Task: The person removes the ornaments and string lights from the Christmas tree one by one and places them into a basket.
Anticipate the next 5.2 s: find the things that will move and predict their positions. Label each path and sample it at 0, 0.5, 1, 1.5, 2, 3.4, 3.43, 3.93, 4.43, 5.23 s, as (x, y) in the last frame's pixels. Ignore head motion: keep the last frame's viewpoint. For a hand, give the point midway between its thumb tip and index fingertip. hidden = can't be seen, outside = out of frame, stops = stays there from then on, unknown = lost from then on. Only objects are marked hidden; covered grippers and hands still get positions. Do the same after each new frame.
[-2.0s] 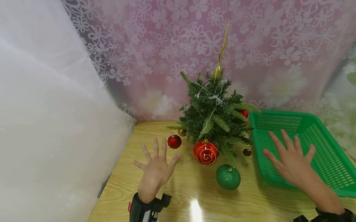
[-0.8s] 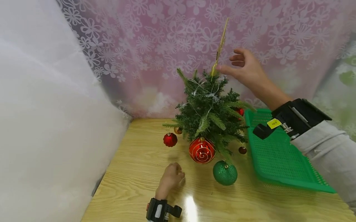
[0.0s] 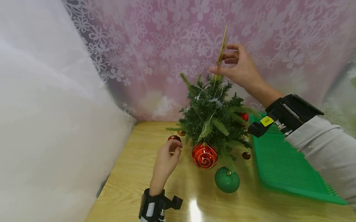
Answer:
gold star tree topper: (221, 54) (224, 47) (248, 44) (273, 71) (280, 101) (291, 155) (292, 156) (285, 164) (283, 164) (276, 164)
left hand: (184, 144) (183, 123) (183, 127) (184, 130) (184, 133) (185, 137) stops
right hand: (220, 57) (223, 50) (249, 45) (274, 74) (280, 105) (291, 158) (291, 158) (287, 167) unknown

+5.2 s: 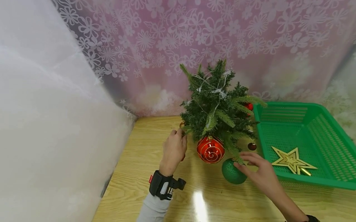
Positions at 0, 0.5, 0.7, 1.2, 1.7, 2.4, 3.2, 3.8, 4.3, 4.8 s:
large green glitter ball: (234, 171) (240, 171) (242, 168) (241, 169) (239, 172) (245, 174) (265, 169) (282, 167) (284, 165) (292, 162)
right hand: (238, 161) (245, 158) (247, 157) (244, 151) (240, 156) (250, 157) (283, 148) (300, 146) (303, 145) (303, 146)

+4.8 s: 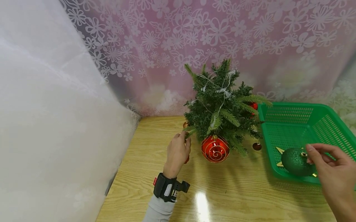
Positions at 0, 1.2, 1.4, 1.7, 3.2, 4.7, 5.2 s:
large green glitter ball: (298, 162) (286, 162) (285, 162) (283, 163) (289, 165) stops
large red ball with gold swirls: (215, 149) (215, 149) (215, 149) (215, 149) (235, 144) (266, 165) (316, 164)
left hand: (192, 136) (192, 137) (192, 137) (192, 137) (199, 143) stops
right hand: (309, 147) (294, 156) (291, 159) (289, 160) (242, 124) (280, 140) (327, 144)

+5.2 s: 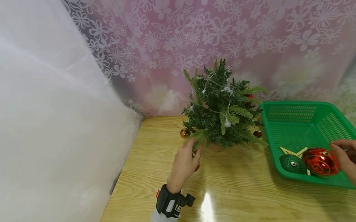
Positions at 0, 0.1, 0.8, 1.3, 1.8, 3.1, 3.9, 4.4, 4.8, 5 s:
small red ribbed ball: (197, 166) (197, 166) (197, 166) (197, 166) (197, 166) (197, 166) (229, 171) (232, 175) (235, 173) (234, 176)
left hand: (202, 144) (202, 144) (202, 145) (202, 145) (202, 145) (217, 150) (225, 155) (226, 154) (226, 153) (219, 147)
right hand: (332, 142) (334, 146) (338, 159) (336, 161) (338, 162) (294, 169) (230, 159) (235, 158) (236, 161) (246, 160)

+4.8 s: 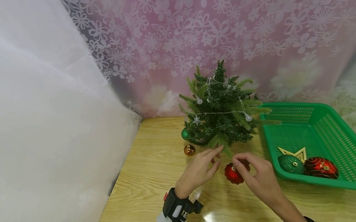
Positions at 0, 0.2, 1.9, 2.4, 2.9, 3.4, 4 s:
small red ribbed ball: (235, 173) (233, 176) (342, 174) stops
small shiny gold ball: (190, 150) (190, 150) (190, 150) (190, 150) (190, 150) (190, 150) (228, 165)
left hand: (225, 154) (218, 148) (187, 101) (185, 108) (187, 118) (193, 126) (196, 129)
right hand: (236, 162) (245, 160) unknown

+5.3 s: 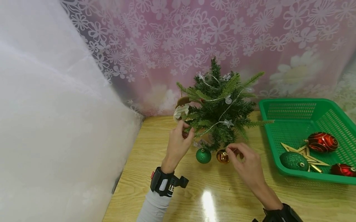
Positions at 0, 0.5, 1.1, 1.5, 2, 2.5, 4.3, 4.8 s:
small shiny gold ball: (223, 157) (232, 158) (271, 151) (307, 156) (322, 164) (327, 167) (316, 168) (316, 168)
right hand: (229, 150) (238, 150) (279, 141) (316, 145) (337, 150) (345, 159) (345, 171) (344, 170)

